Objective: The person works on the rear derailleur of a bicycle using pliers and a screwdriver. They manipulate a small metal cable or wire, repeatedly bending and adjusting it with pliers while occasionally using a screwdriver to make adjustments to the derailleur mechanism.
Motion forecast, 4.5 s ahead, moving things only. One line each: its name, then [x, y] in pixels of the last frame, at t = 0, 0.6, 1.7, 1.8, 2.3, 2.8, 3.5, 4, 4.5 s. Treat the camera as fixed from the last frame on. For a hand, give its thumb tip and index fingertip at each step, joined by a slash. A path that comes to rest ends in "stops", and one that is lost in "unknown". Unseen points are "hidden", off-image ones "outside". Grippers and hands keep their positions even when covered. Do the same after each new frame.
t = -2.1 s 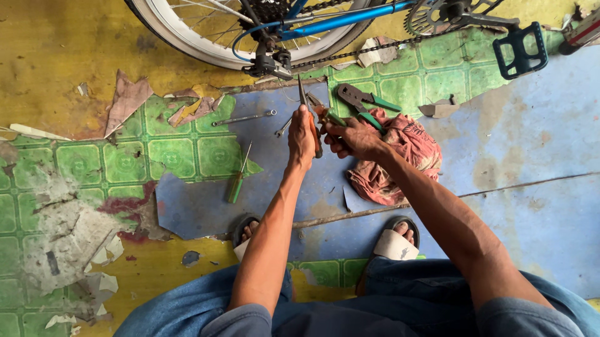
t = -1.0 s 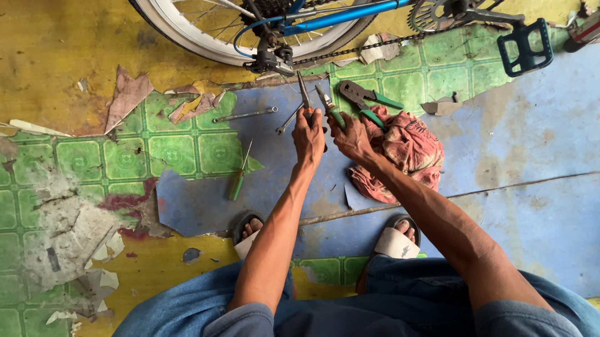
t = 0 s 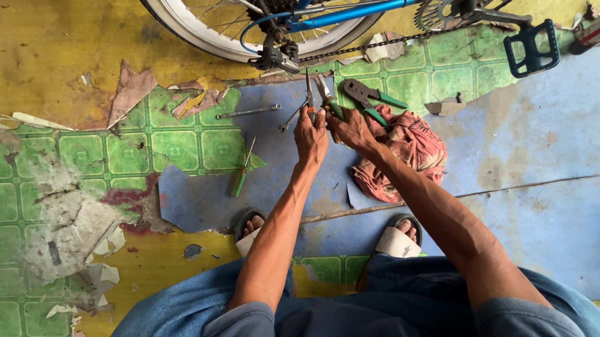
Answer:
orange-handled needle-nose pliers: [310, 108] [311, 108] [308, 109] [308, 110] [308, 114] [292, 122] [314, 133] stops
left hand: [325, 101]/[313, 98] [326, 98]/[311, 96] [321, 101]/[307, 97] [322, 100]/[308, 95] [321, 104]/[315, 103] [304, 109]/[291, 110] [313, 67]/[314, 83] stops
right hand: [316, 104]/[320, 119] [317, 107]/[319, 118] [308, 110]/[311, 112] [308, 113]/[312, 114] [314, 112]/[314, 114] [309, 106]/[312, 111] [310, 99]/[311, 107] stops

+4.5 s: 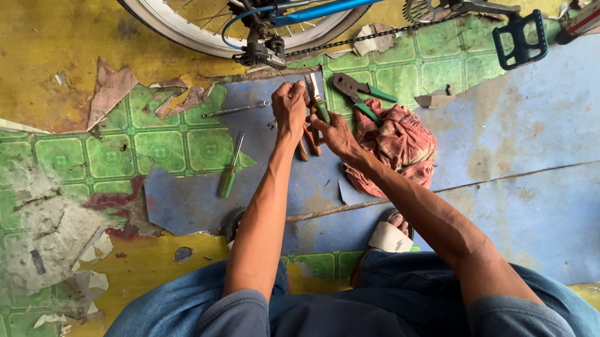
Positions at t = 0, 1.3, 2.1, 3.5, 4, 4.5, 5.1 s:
green-handled combination pliers: [320, 103] [316, 100] [312, 96] [338, 101] [338, 101] [337, 109] [335, 112]
left hand: [303, 71]/[306, 91] [303, 71]/[301, 90] [297, 67]/[297, 86] [295, 66]/[301, 81] stops
right hand: [301, 107]/[302, 116] [297, 107]/[296, 112] [293, 100]/[299, 113] [334, 99]/[312, 108] [328, 106]/[311, 106] [327, 117]/[309, 116] [327, 111]/[323, 130]

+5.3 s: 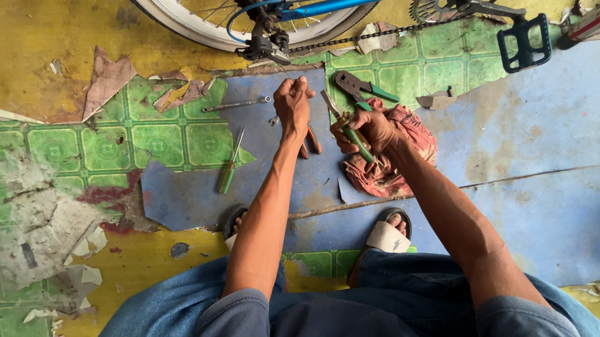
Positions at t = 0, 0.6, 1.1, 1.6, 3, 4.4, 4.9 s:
green-handled combination pliers: [344, 124] [336, 99] [322, 92] [321, 88] [321, 85] [330, 92] [330, 92]
left hand: [304, 67]/[310, 81] [302, 62]/[310, 77] [304, 60]/[310, 77] [305, 60]/[312, 76] [309, 52]/[306, 72] [313, 52]/[317, 59] [314, 55]/[318, 60]
right hand: [345, 120]/[340, 134] [317, 98]/[322, 111] [302, 92]/[318, 104] [301, 86]/[318, 99] [306, 92]/[311, 94] [313, 95]/[315, 104] [312, 94]/[314, 101]

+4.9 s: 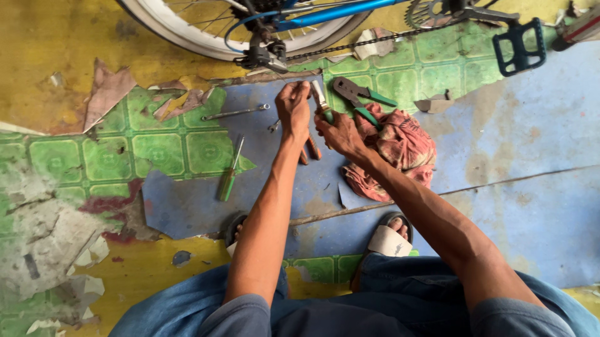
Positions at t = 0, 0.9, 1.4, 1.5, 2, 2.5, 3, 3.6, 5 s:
green-handled combination pliers: [324, 110] [337, 133] stops
thin metal derailleur cable: [285, 80] [294, 74] [293, 78] [294, 79] [294, 86] [292, 87] [291, 89] stops
left hand: [308, 70]/[312, 74] [316, 66]/[317, 71] [316, 72]/[317, 78] [317, 74]/[318, 80] [317, 78]/[317, 82] [315, 79]/[316, 83] [314, 79]/[317, 83] [313, 82]/[316, 86] [312, 84]/[313, 88]
right hand: [306, 109]/[309, 114] [296, 141]/[313, 121] [299, 156]/[307, 132] [305, 134]/[318, 120] [343, 86]/[349, 79] [333, 91]/[337, 86] [318, 95]/[319, 85] [312, 94]/[317, 95] [306, 154]/[316, 129]

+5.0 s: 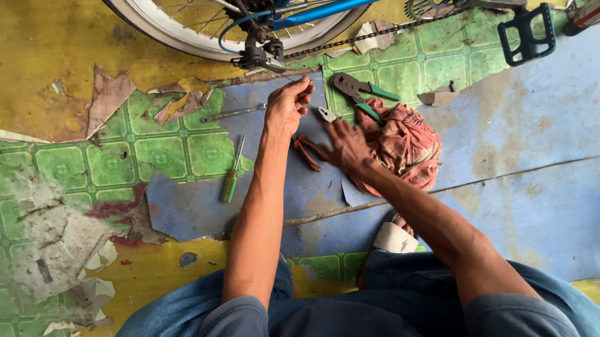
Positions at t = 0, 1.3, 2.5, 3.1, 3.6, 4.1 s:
orange-handled needle-nose pliers: [300, 144] [321, 125] [321, 102] [322, 103] [321, 102] [319, 99]
right hand: [309, 144]/[318, 118] [319, 141]/[315, 126] [313, 111]/[317, 115] [302, 112]/[308, 112] [306, 110]/[310, 117] [308, 108]/[309, 111]

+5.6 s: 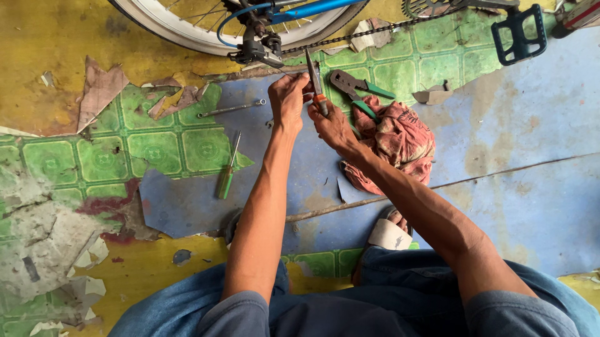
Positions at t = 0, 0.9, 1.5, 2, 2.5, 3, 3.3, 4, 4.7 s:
right hand: [306, 103]/[310, 110] [300, 101]/[307, 114] [305, 104]/[312, 116] [304, 103]/[307, 114] [305, 102]/[309, 124] [306, 102]/[315, 115] stops

